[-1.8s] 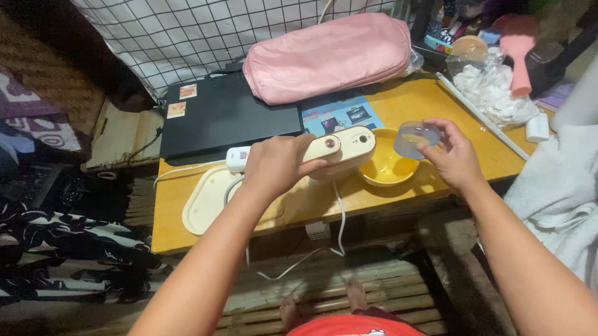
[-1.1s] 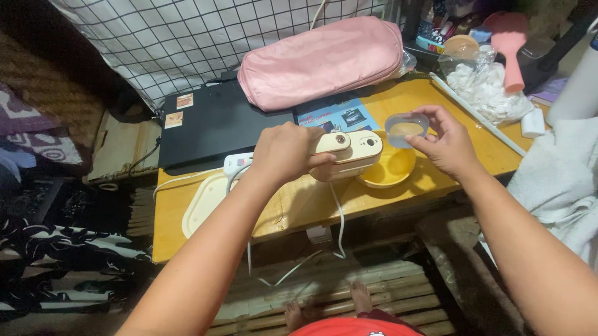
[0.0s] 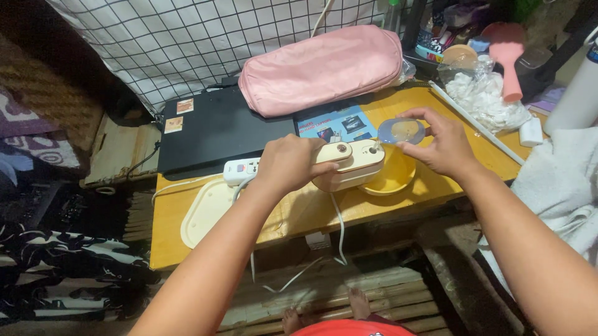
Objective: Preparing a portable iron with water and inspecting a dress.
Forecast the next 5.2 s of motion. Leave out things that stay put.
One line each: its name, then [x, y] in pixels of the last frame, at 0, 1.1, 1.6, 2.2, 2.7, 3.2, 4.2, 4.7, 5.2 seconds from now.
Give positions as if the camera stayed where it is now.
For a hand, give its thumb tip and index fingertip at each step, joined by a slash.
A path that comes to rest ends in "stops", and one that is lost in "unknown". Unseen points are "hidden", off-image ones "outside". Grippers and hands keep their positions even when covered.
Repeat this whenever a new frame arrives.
cream portable iron: [341, 161] [340, 161] [340, 161] [341, 161] [340, 161] [338, 161] [310, 162] [316, 164] [327, 164]
clear plastic measuring cup: [400, 132] [398, 131] [396, 131] [393, 131] [389, 133] [390, 131] [381, 171] [389, 158] [389, 140]
left hand: [338, 169]/[324, 149] [338, 168]/[325, 147] [338, 169]/[324, 148] [338, 169]/[324, 152] [337, 170]/[322, 155] [334, 170]/[320, 154] [302, 174]/[289, 158] [310, 175]/[296, 158] [324, 175]/[308, 159]
right hand: [400, 143]/[404, 116] [399, 147]/[399, 117] [396, 147]/[396, 117] [393, 148]/[391, 119] [393, 152]/[386, 123] [390, 146]/[391, 115] [392, 178]/[379, 158] [396, 167]/[399, 146] [391, 152]/[397, 126]

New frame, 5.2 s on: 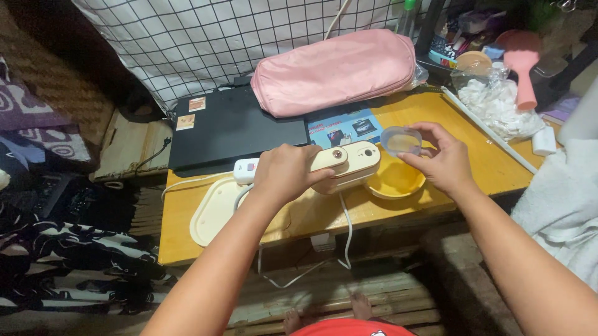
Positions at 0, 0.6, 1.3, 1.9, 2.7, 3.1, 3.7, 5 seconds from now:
cream portable iron: [338, 163] [343, 162] [342, 162] [342, 162] [339, 160] [343, 155] [354, 135] [356, 136]
clear plastic measuring cup: [401, 142] [396, 137] [396, 132] [396, 131] [413, 153] [397, 178] [390, 166] [395, 165]
left hand: [335, 175]/[319, 158] [341, 172]/[324, 156] [339, 171]/[324, 157] [338, 172]/[322, 157] [335, 173]/[320, 154] [338, 166]/[324, 148] [346, 160]/[341, 129] [335, 164]/[350, 132]
right hand: [402, 155]/[410, 128] [395, 150]/[400, 122] [399, 148]/[400, 120] [399, 147]/[399, 118] [410, 159]/[427, 141] [395, 181]/[410, 164] [388, 169]/[403, 155] [394, 169]/[408, 152]

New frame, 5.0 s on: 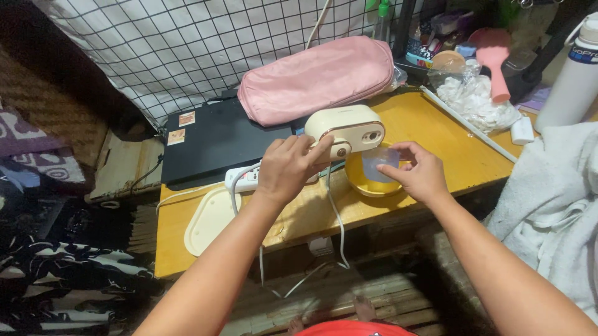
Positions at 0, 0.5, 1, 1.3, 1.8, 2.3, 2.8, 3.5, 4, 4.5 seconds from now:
cream portable iron: [339, 137] [336, 145] [336, 148] [335, 145] [318, 153] [325, 142] [305, 120] [308, 114] [309, 116] [314, 127]
clear plastic measuring cup: [379, 163] [396, 156] [392, 170] [385, 170] [376, 175] stops
plastic tissue pack: [398, 78] [398, 78] [398, 78] [398, 78] [398, 78] [398, 78] [398, 78] [411, 75] [403, 130] [398, 130]
left hand: [322, 166]/[333, 134] [323, 167]/[323, 139] [323, 155]/[312, 143] [320, 149]/[309, 138] [306, 156]/[293, 148] [313, 149]/[298, 138] [295, 127]/[278, 124] [300, 121]/[280, 120] [300, 125]/[281, 121] [307, 133]/[288, 130]
right hand: [381, 167]/[393, 151] [401, 160]/[406, 143] [391, 176]/[404, 157] [384, 182]/[393, 160] [385, 169]/[399, 149] [369, 132]/[379, 118] [377, 77]/[373, 81] [378, 98]/[386, 86] [407, 142]/[414, 141] [404, 150]/[404, 145]

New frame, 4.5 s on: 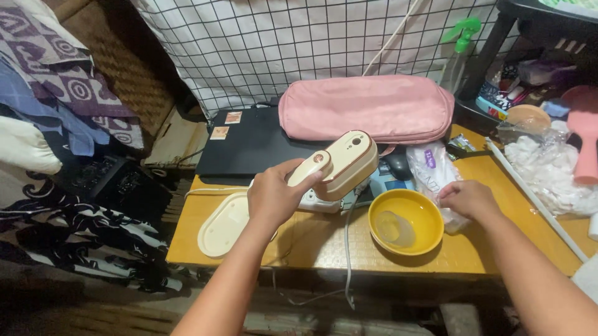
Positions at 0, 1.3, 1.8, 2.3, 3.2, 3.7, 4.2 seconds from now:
cream portable iron: [333, 168] [332, 174] [326, 180] [309, 191] [204, 214] [179, 219] [191, 214]
plastic tissue pack: [436, 182] [441, 178] [486, 137] [449, 167] hidden hidden [378, 173]
white tissue: hidden hidden hidden [459, 141] hidden hidden [441, 125]
left hand: [322, 175]/[307, 164] [320, 182]/[303, 169] [316, 188]/[299, 175] [300, 199]/[285, 186] [197, 221]/[186, 212] [169, 226]/[160, 218] [180, 223]/[171, 212]
right hand: [441, 203]/[442, 198] [446, 182]/[451, 169] [503, 115]/[498, 115] [468, 126]/[469, 123] unknown

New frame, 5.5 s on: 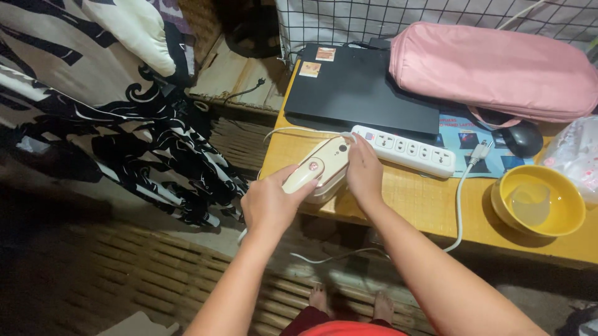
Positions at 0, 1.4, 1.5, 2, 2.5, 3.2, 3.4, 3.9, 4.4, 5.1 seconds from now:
cream portable iron: [318, 171] [320, 162] [320, 162] [324, 159] [320, 160] [320, 159] [317, 157] [317, 157] [317, 157] [325, 150]
white tissue: [349, 140] [404, 152] [411, 154] [407, 176] [383, 197] [362, 162] [353, 160] [332, 148] [349, 155] [355, 149]
small cream water tank cap: [370, 191] [370, 191] [370, 191] [370, 191] [369, 194] [332, 141] [322, 135] [314, 129] [327, 128] [331, 136]
white power strip: [404, 150] [389, 137] [394, 138] [401, 121] stops
left hand: [315, 182]/[297, 166] [314, 175]/[299, 161] [315, 173]/[299, 159] [317, 171]/[300, 158] [315, 176]/[297, 161] [328, 161]/[319, 142] [326, 141]/[321, 133] [310, 131]/[312, 128] [325, 131]/[323, 126] [328, 157]/[321, 144]
right hand: [357, 147]/[356, 134] [392, 156]/[410, 134] [396, 169]/[416, 143] [393, 176]/[404, 169] [367, 201]/[370, 188] [334, 137]/[334, 138] [327, 133]/[326, 134] [334, 139]/[329, 136] [340, 125]/[336, 125] [335, 133]/[335, 133]

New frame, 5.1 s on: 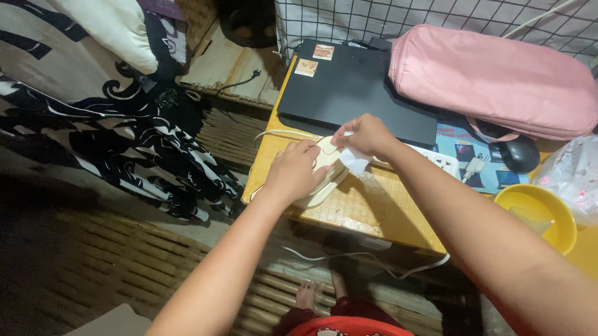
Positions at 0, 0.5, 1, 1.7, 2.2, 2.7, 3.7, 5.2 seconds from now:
cream portable iron: [323, 165] [325, 165] [329, 165] [327, 169] [325, 174] [325, 178] [324, 175] [311, 176]
white tissue: [355, 160] [351, 160] [353, 159] [351, 162] [354, 169] [352, 172] [347, 175] [379, 183]
left hand: [327, 169]/[319, 154] [332, 169]/[326, 152] [324, 173]/[322, 161] [324, 181]/[320, 166] [323, 183]/[322, 169] [323, 187]/[323, 172] [318, 183]/[320, 176] [279, 156]/[284, 159]
right hand: [334, 142]/[335, 142] [336, 144]/[340, 140] [336, 145]/[340, 144] [334, 150]/[341, 146] [331, 156]/[340, 153] [329, 159]/[340, 154] [329, 162]/[343, 155] [348, 190]/[343, 195]

